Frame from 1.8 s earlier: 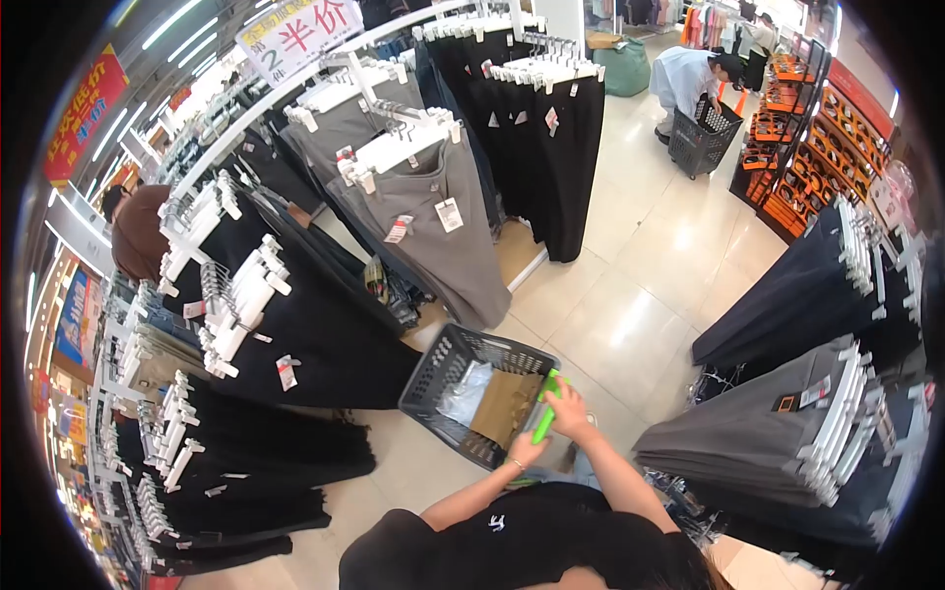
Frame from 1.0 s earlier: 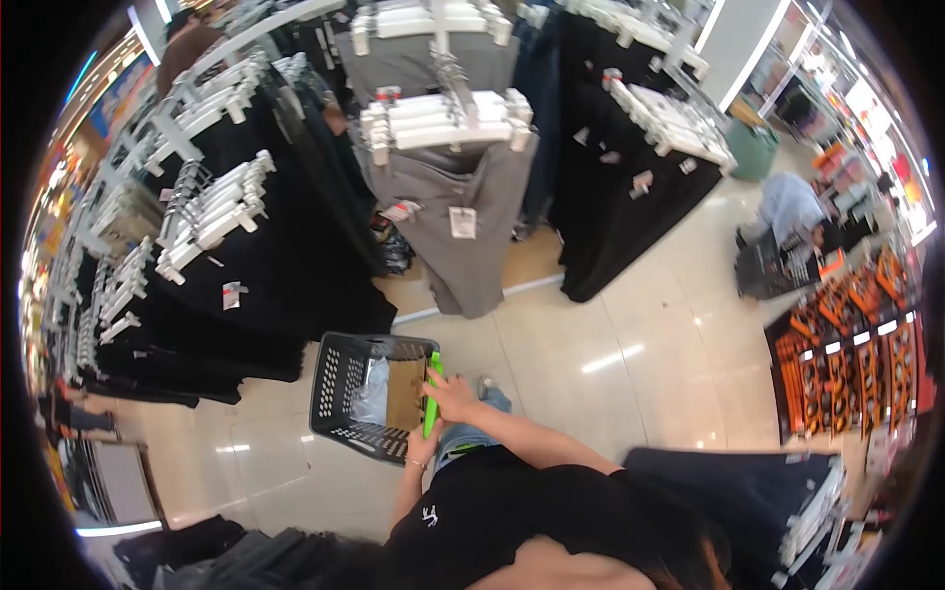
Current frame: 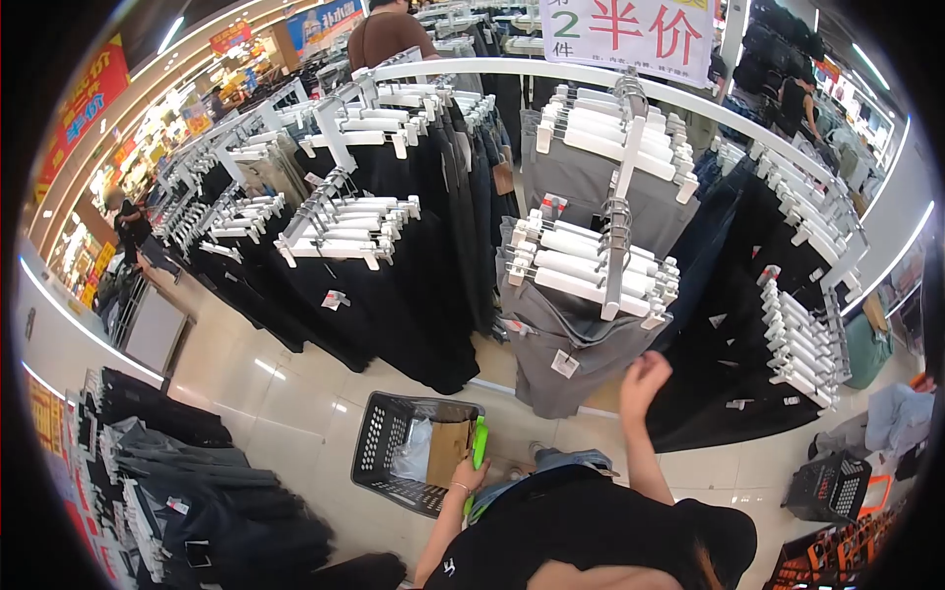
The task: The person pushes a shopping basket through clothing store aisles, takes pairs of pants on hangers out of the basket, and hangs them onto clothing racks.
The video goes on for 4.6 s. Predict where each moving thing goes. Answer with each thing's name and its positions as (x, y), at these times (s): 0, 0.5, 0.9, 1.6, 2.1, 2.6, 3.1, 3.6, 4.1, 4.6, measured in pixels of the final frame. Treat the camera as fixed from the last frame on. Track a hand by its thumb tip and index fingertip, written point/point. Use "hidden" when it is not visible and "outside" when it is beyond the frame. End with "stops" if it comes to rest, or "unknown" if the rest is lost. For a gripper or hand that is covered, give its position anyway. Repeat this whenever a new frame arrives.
dark shopping basket with green handle: (418, 450) (436, 451) (443, 448) (432, 444) stops
gray pants on white hanger: (573, 347) (579, 348) (576, 351) (582, 411) (443, 396) (401, 460) (464, 452) (476, 439) (484, 429) (484, 429)
left hand: (490, 462)/(480, 471) (510, 463)/(500, 477) (522, 465)/(496, 476) (509, 394)/(501, 391) (302, 453)/(302, 458) (317, 470)/(317, 480) (424, 464)/(417, 469) (448, 481)/(455, 482) (457, 424)/(462, 426) (522, 319)/(518, 310)
right hand: (640, 363)/(649, 357) (643, 332)/(655, 325) (642, 339)/(651, 341) (669, 357)/(676, 350) (640, 314)/(638, 297) (645, 315)/(655, 295) (640, 321)/(653, 297) (637, 326)/(656, 298) (630, 334)/(655, 317) (634, 350)/(649, 340)

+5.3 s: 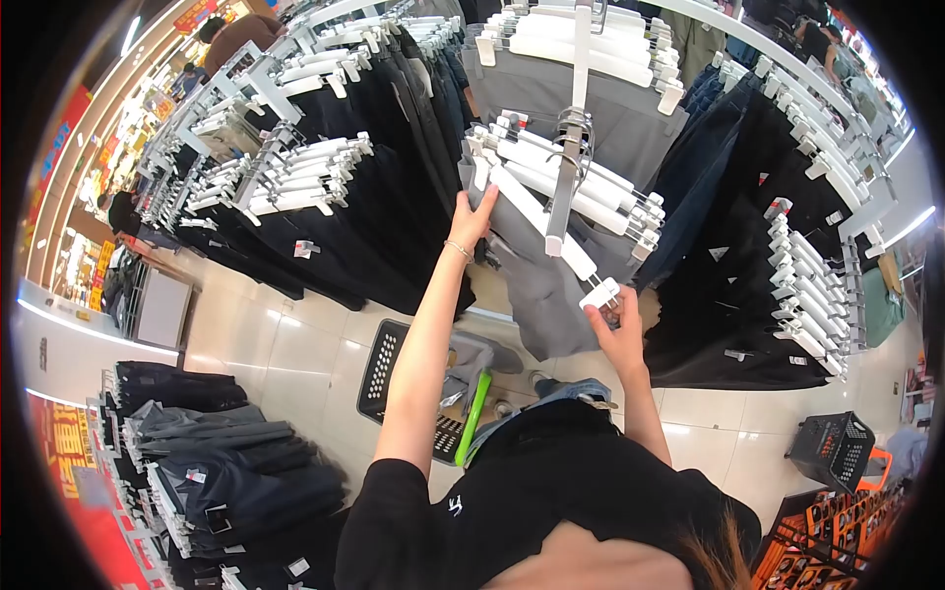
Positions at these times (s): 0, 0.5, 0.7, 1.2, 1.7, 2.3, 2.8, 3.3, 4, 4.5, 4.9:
gray pants on white hanger: (543, 273) (477, 312) (404, 319) (330, 397) (406, 384) (429, 379) (429, 379) (429, 379) (429, 379) (429, 379) hidden
gray pants on white hanger: hidden (554, 241) (554, 241) (554, 241) (554, 241) (554, 241) (554, 241) (555, 258) (528, 318) (448, 342) (326, 399)
left hand: (496, 189)/(477, 191) (409, 222)/(415, 216) (305, 249)/(314, 244) (253, 406)/(252, 402) (362, 428)/(370, 429) (411, 429)/(425, 429) (415, 339)/(423, 337) (481, 181)/(461, 174) (428, 253)/(431, 264) (329, 284)/(341, 280) (213, 417)/(206, 401)
right hand: (590, 309)/(607, 289) (541, 390)/(556, 381) (496, 379)/(505, 350) (409, 436)/(404, 414) (461, 400)/(454, 387) (475, 392)/(476, 390) (628, 277)/(642, 263) (617, 271)/(624, 261) (620, 350)/(623, 335) (548, 369)/(557, 353) (427, 430)/(408, 422)

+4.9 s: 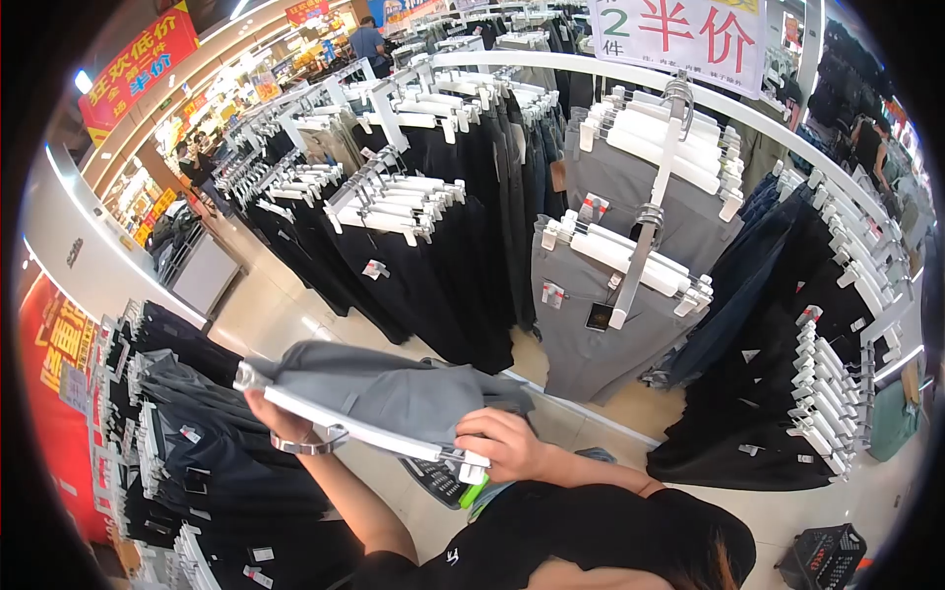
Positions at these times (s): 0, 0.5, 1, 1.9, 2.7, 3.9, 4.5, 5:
gray pants on white hanger: (384, 401) (431, 426) (460, 417) (500, 406) (500, 406) hidden hidden hidden
gray pants on white hanger: (605, 317) (605, 317) (605, 317) (605, 317) (599, 334) (365, 419) (444, 420) (471, 407)
left hand: (257, 382)/(253, 366) (336, 461)/(338, 459) (401, 458)/(405, 458) (525, 247)/(520, 237) (535, 291)/(527, 282) (280, 396)/(267, 385) (392, 461)/(396, 459) (449, 404)/(447, 407)
right hand: (471, 452)/(461, 438) (470, 460)/(473, 447) (486, 457)/(487, 455) (671, 329)/(697, 314) (668, 361)/(680, 360) (453, 443)/(449, 425) (488, 448)/(483, 438) (576, 381)/(575, 371)

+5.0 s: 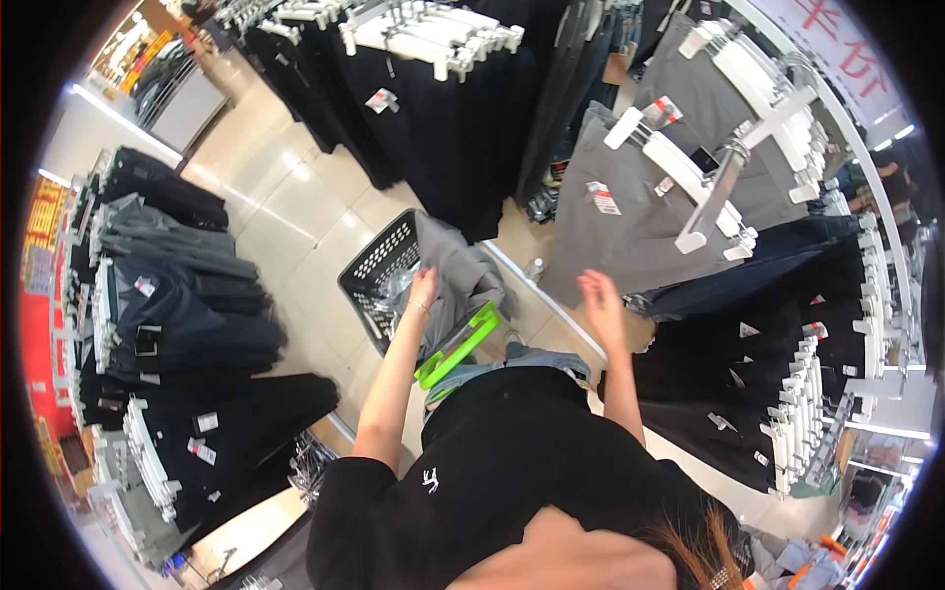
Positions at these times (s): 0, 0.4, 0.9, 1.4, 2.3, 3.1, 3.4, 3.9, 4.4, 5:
dark shopping basket with green handle: (411, 292) (411, 292) (411, 292) (411, 292) (411, 292) (411, 292) (411, 292) (402, 297) (390, 285) (359, 276)
gray pants on white hanger: (635, 214) (635, 214) (625, 235) (601, 274) (464, 185) (405, 307) (436, 298) (415, 272) stops
left hand: (433, 269)/(428, 270) (579, 146)/(564, 120) (590, 152)/(578, 141) (544, 183)/(554, 175) (327, 81)/(333, 68) (312, 338)/(317, 327) (379, 368)/(385, 363) (463, 361)/(449, 361) (455, 365)/(446, 364) (429, 334)/(416, 333)
right hand: (588, 285)/(588, 273) (720, 270)/(741, 264) (716, 289)/(724, 283) (706, 367)/(714, 356) (587, 284)/(598, 263) (419, 283)/(414, 261) (453, 339)/(449, 325) (463, 366)/(471, 340) (458, 360)/(470, 337) (427, 329)/(438, 304)

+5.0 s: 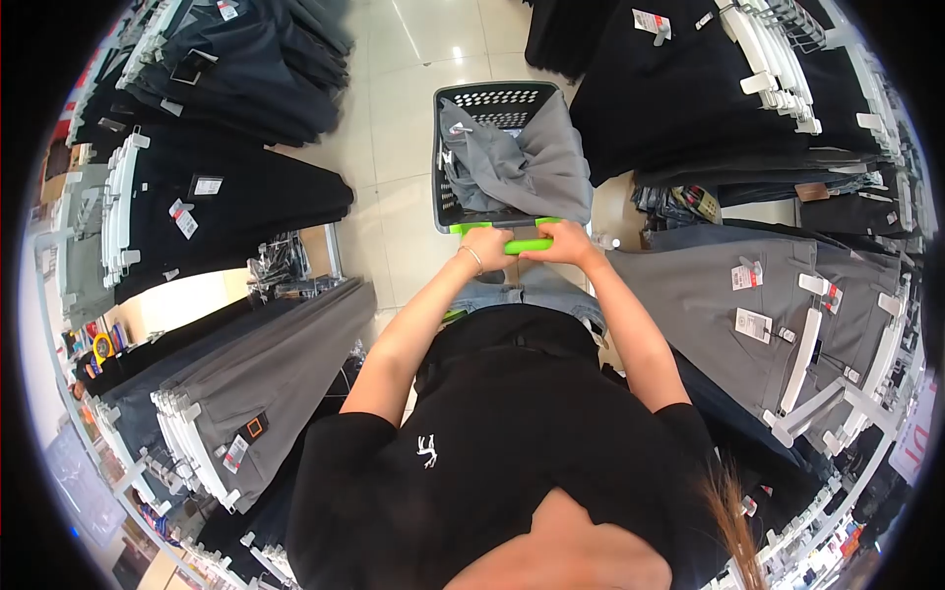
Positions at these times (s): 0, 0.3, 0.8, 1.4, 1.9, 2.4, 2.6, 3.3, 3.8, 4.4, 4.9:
dark shopping basket with green handle: (505, 159) (504, 138) (515, 108) (530, 87) (541, 85) (535, 84) (537, 78) (507, 33) outside outside outside
left hand: (518, 260)/(504, 246) (475, 298)/(466, 286) (476, 318)/(477, 299) (497, 295)/(488, 292) (529, 236)/(512, 237) (514, 232)/(506, 234) (518, 178)/(504, 159) (506, 123)/(502, 120) (495, 43)/(490, 44) outside outside
right hand: (526, 258)/(550, 242) (523, 242)/(548, 227) (522, 216)/(541, 205) (518, 195)/(537, 190) (522, 193)/(539, 187) (519, 195)/(538, 190) (521, 192)/(536, 187) (524, 120)/(529, 114) (506, 41)/(512, 39) outside outside

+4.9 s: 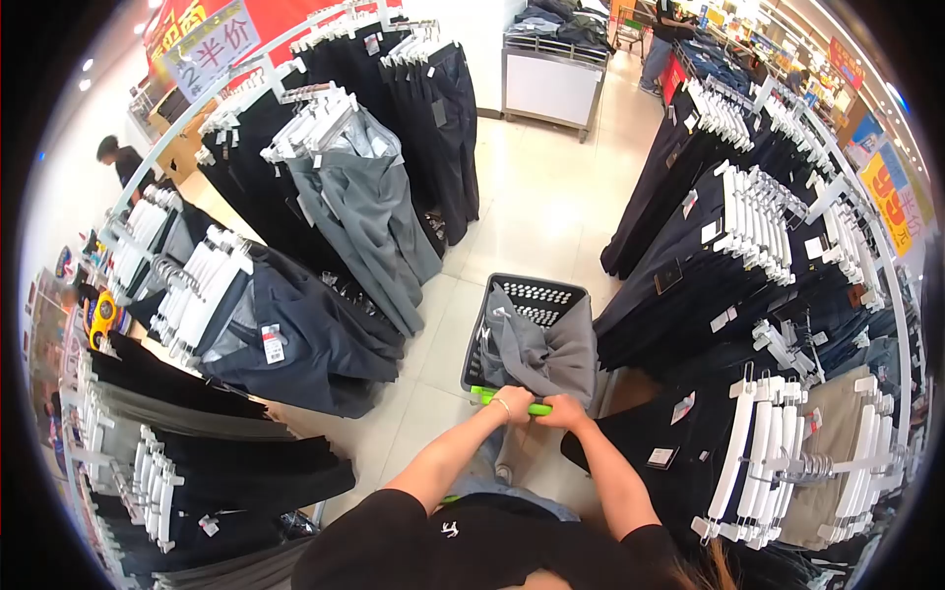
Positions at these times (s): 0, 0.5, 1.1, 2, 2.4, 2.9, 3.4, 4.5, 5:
dark shopping basket with green handle: (529, 344) (543, 268) (559, 192) (551, 137) (563, 121) (586, 109) (596, 107) (609, 115) (614, 122)
left hand: (524, 415)/(523, 408) (534, 335)/(532, 331) (549, 238)/(549, 238) (556, 170)/(556, 171) (553, 147)/(554, 148) (558, 120)/(559, 122) (561, 108)/(563, 110) (578, 92)/(577, 97) (599, 98)/(599, 102)
right hand: (537, 418)/(546, 410) (547, 337)/(556, 331) (560, 239)/(567, 240) (563, 170)/(572, 172) (559, 148)/(568, 153) (562, 120)/(569, 126) (560, 108)/(566, 115) (577, 96)/(578, 106) (594, 102)/(591, 109)

